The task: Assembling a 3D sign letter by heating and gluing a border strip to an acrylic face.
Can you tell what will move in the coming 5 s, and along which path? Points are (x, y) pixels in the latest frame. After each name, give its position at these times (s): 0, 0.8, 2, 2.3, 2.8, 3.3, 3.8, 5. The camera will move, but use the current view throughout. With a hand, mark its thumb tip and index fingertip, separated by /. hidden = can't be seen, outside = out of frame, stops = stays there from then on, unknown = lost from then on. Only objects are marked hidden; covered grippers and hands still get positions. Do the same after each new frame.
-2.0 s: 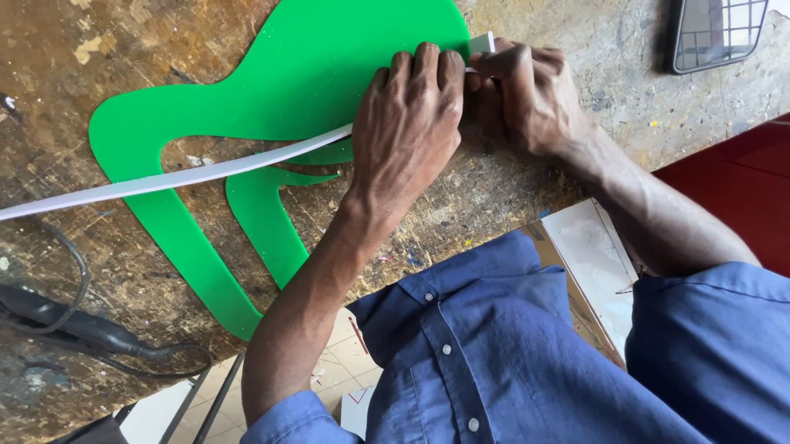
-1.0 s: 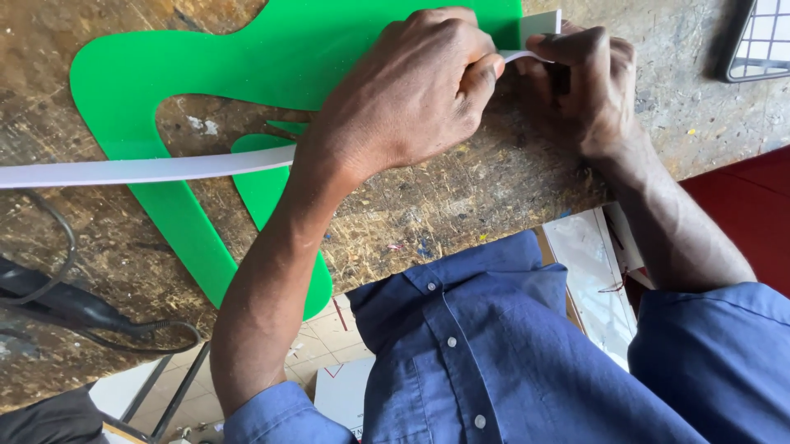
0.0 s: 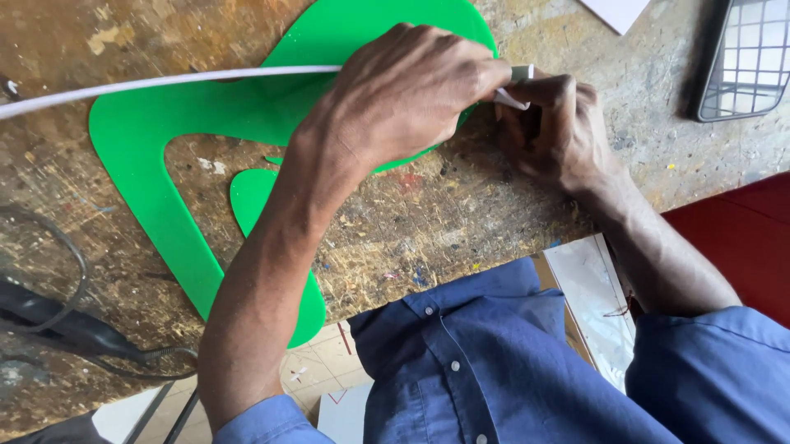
long white border strip: (265, 72) (244, 79) (241, 87) (220, 69) (216, 62) (207, 60) (217, 67) (131, 83)
left hand: (452, 86)/(478, 94) (463, 75)/(465, 69) (471, 71)/(478, 67) (467, 63)/(473, 61) (485, 83)/(473, 72) (505, 104)/(475, 79) (466, 64)/(474, 67) (446, 71)/(476, 48)
right hand: (507, 103)/(522, 91) (498, 85)/(515, 99) (523, 88)/(532, 94) (488, 82)/(517, 77) (487, 86)/(505, 69) (486, 83)/(507, 73) (520, 93)/(496, 72) (492, 94)/(492, 62)

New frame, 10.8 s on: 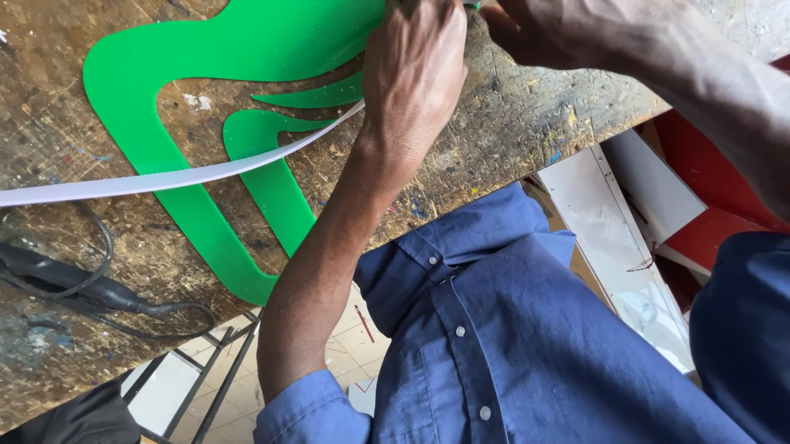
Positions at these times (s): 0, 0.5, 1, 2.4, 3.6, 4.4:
long white border strip: (253, 163) (250, 163) (240, 163) (233, 158) (238, 199) (234, 209)
green acrylic letter face: (272, 49) (272, 45) (274, 41) (254, 82) (270, 106) (269, 106)
left hand: (444, 47)/(451, 3) (432, 43)/(429, 4) (419, 34)/(428, 18) (388, 121)/(398, 99) (393, 124)/(394, 130) (397, 127)/(404, 130)

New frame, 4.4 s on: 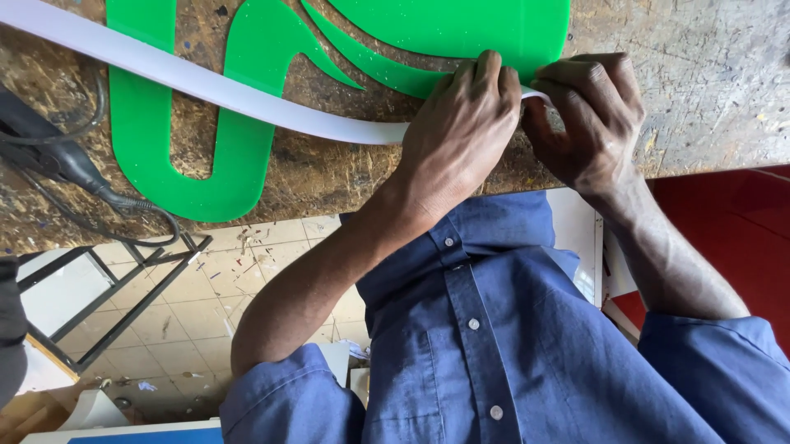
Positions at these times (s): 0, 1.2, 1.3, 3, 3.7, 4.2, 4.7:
long white border strip: (278, 112) (297, 121) (300, 122) (304, 127) (296, 121) (308, 105) (313, 110)
green acrylic letter face: (358, 12) outside outside outside stops
left hand: (486, 94)/(494, 99) (483, 101)/(498, 96) (481, 102)/(497, 97) (496, 99)/(490, 95) (487, 114)/(487, 100) (490, 104)/(494, 119) (484, 107)/(491, 113)
right hand: (533, 78)/(534, 89) (544, 91)/(538, 84) (544, 91)/(539, 86) unknown

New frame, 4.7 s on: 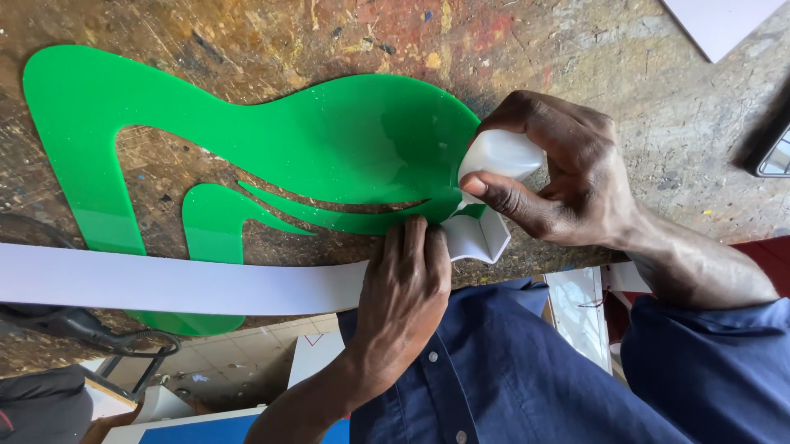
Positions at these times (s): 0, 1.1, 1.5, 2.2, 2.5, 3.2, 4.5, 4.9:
long white border strip: (259, 289) (261, 291) (256, 296) (210, 311) (159, 305) (116, 300) (217, 297) (201, 316)
small white glue bottle: (499, 160) (507, 162) (522, 168) (529, 159) (628, 55) outside outside outside
left hand: (425, 242)/(432, 249) (427, 242)/(433, 248) (431, 242)/(436, 252) (434, 239)/(434, 230) (433, 233)/(437, 215) (451, 212)/(437, 214) (436, 231)/(437, 218) (427, 235)/(432, 215)
right hand: (468, 183)/(478, 147) (471, 183)/(483, 141) (485, 182)/(489, 139) (497, 134)/(504, 101) (555, 73)/outside (550, 5)/outside (519, 227)/(513, 221) (460, 270)/(462, 263)

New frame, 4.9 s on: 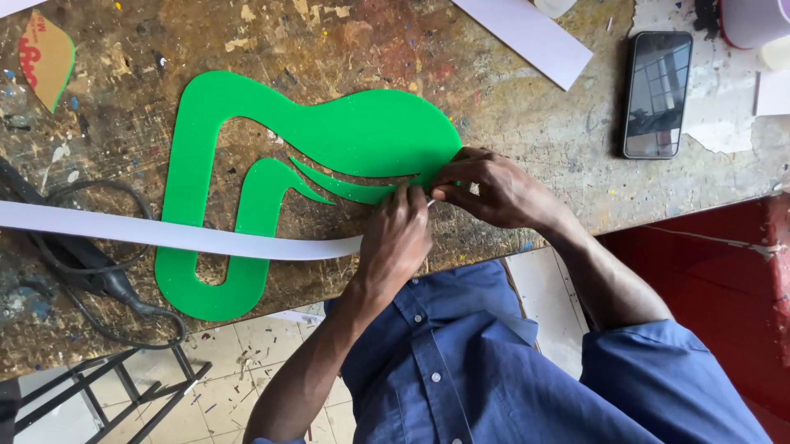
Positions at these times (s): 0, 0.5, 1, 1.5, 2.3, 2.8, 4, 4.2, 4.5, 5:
long white border strip: (235, 244) (228, 230) (247, 242) (270, 241) (278, 249) (279, 251) (245, 255) (249, 254) (247, 250) (249, 247)
left hand: (413, 217)/(416, 200) (373, 226)/(382, 212) (409, 220)/(390, 216) (427, 210)/(412, 215) (432, 204)/(430, 208) (433, 207)/(432, 207) (431, 211)/(422, 215) (433, 210)/(423, 212) (436, 200)/(428, 207) (449, 196)/(438, 195)
right hand: (434, 194)/(436, 198) (434, 192)/(436, 194) (451, 195)/(454, 175) (465, 196)/(456, 168) (468, 192)/(454, 177) (466, 189)/(452, 179) (453, 186)/(440, 191) (462, 189)/(453, 190) (470, 185)/(462, 189) (459, 179)/(456, 182)

